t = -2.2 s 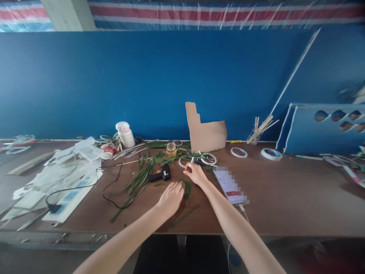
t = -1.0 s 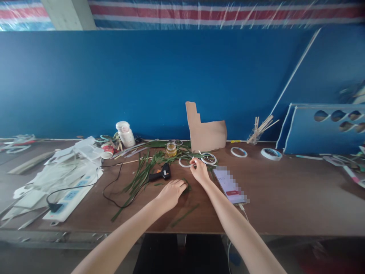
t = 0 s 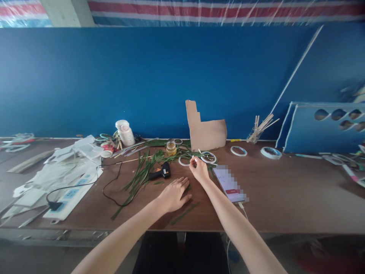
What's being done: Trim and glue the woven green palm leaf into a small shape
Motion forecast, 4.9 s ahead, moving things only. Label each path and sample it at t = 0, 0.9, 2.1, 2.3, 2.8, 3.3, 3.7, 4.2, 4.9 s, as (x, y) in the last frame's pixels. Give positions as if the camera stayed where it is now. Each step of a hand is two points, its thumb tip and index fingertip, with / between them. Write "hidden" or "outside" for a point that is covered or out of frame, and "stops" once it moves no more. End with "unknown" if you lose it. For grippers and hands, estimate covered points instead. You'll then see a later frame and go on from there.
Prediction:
woven green palm leaf piece: (187, 190) (181, 185) (187, 165) (188, 163) (183, 163) (186, 165) stops
left hand: (191, 196)/(190, 181) (181, 190)/(177, 182) (180, 161)/(179, 157) (180, 160)/(181, 167) (178, 163)/(179, 165) (180, 166)/(184, 167) stops
right hand: (192, 164)/(190, 163) (189, 166)/(187, 166) (190, 160)/(193, 159) (192, 158)/(195, 158) (187, 165)/(191, 160) (186, 168)/(189, 164) stops

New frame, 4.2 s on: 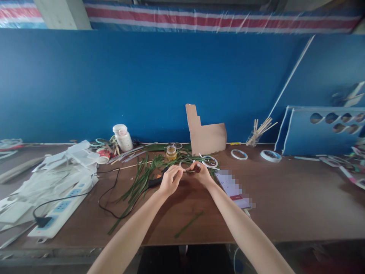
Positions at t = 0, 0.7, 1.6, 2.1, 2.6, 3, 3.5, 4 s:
woven green palm leaf piece: (188, 170) (189, 172) (190, 171) (188, 171) (192, 170) stops
black hot glue gun: (157, 180) (157, 180) (157, 180) (157, 180) (168, 178) (172, 170) (179, 171) (179, 173)
left hand: (182, 171)/(185, 173) (182, 172)/(184, 174) (184, 173)/(185, 174) (175, 167)/(177, 167) (157, 185)/(162, 178) (164, 175)/(166, 171) (170, 179)/(174, 177) (170, 180)/(173, 179)

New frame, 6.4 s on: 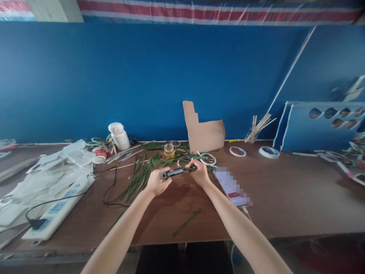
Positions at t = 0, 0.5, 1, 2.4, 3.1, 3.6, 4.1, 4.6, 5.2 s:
woven green palm leaf piece: (191, 168) (192, 168) (192, 168) (192, 168) (192, 168) (190, 166) (186, 169) (183, 170) (182, 172)
black hot glue gun: (172, 174) (171, 173) (170, 173) (169, 172) (168, 173) (164, 170) (163, 174) (161, 176) (161, 176)
left hand: (168, 178)/(166, 180) (167, 178)/(167, 180) (167, 177)/(167, 179) (166, 177)/(168, 173) (164, 177)/(167, 175) (159, 176)/(161, 171) (161, 180)/(160, 172) (183, 171)/(181, 171) (182, 173)/(181, 172)
right hand: (189, 170)/(189, 168) (189, 170)/(190, 168) (189, 170)/(189, 168) (189, 170)/(189, 168) (189, 170)/(191, 167) (188, 168)/(193, 165) (186, 172)/(190, 166) (184, 175)/(188, 169) (182, 178)/(186, 171)

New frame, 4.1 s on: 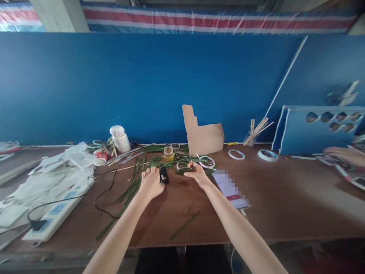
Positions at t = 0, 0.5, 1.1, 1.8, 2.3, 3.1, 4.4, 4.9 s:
woven green palm leaf piece: (185, 171) (182, 173) (180, 175) (180, 182) (186, 194) (185, 193) (188, 197) (183, 194)
left hand: (160, 182)/(160, 174) (182, 173)/(180, 173) (181, 175)/(180, 174) (181, 177)/(179, 178) (181, 194)/(183, 196) (179, 198)/(183, 196) (199, 211)/(191, 182) (183, 197)/(182, 184)
right hand: (184, 174)/(189, 168) (183, 177)/(187, 172) (181, 180)/(185, 174) (185, 172)/(186, 171) (187, 167)/(188, 169) (185, 169)/(187, 171) stops

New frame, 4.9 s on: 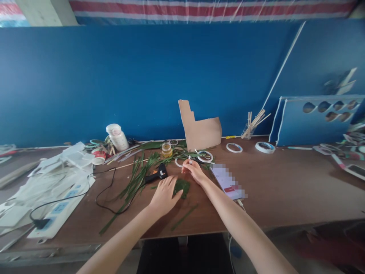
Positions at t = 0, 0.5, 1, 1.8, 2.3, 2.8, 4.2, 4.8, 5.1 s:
woven green palm leaf piece: (182, 188) (183, 188) (184, 187) (184, 179) (179, 172) (179, 167) (185, 169) (183, 169) (187, 164)
left hand: (182, 191)/(181, 179) (174, 187)/(187, 187) (187, 194)/(184, 177) (186, 188)/(183, 171) (180, 177)/(179, 169) (172, 171)/(171, 161) (178, 172)/(181, 171) (180, 174)/(181, 168) (159, 162)/(160, 159)
right hand: (183, 165)/(185, 167) (183, 165)/(184, 168) (183, 165)/(184, 168) (185, 165)/(185, 167) (181, 172)/(183, 168) (182, 168)/(186, 164) (182, 171)/(185, 166) (184, 169)/(187, 166) (184, 167)/(188, 163)

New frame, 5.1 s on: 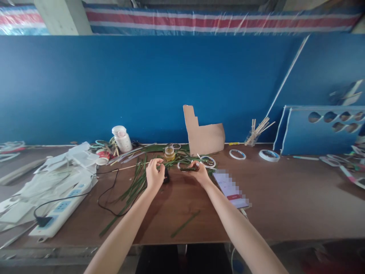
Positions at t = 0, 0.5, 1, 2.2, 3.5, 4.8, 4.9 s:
woven green palm leaf piece: (189, 169) (188, 169) (187, 171) (186, 172) (178, 165) (174, 165) (174, 165)
black hot glue gun: (164, 177) (162, 177) (139, 163) hidden (124, 171) stops
left hand: (162, 165)/(164, 162) (157, 183)/(158, 178) (136, 171)/(139, 162) unknown
right hand: (187, 172)/(191, 168) (186, 173)/(190, 169) (185, 174)/(189, 170) (185, 175)/(187, 170) (193, 169)/(193, 170) (199, 170)/(199, 168) (199, 170)/(199, 168)

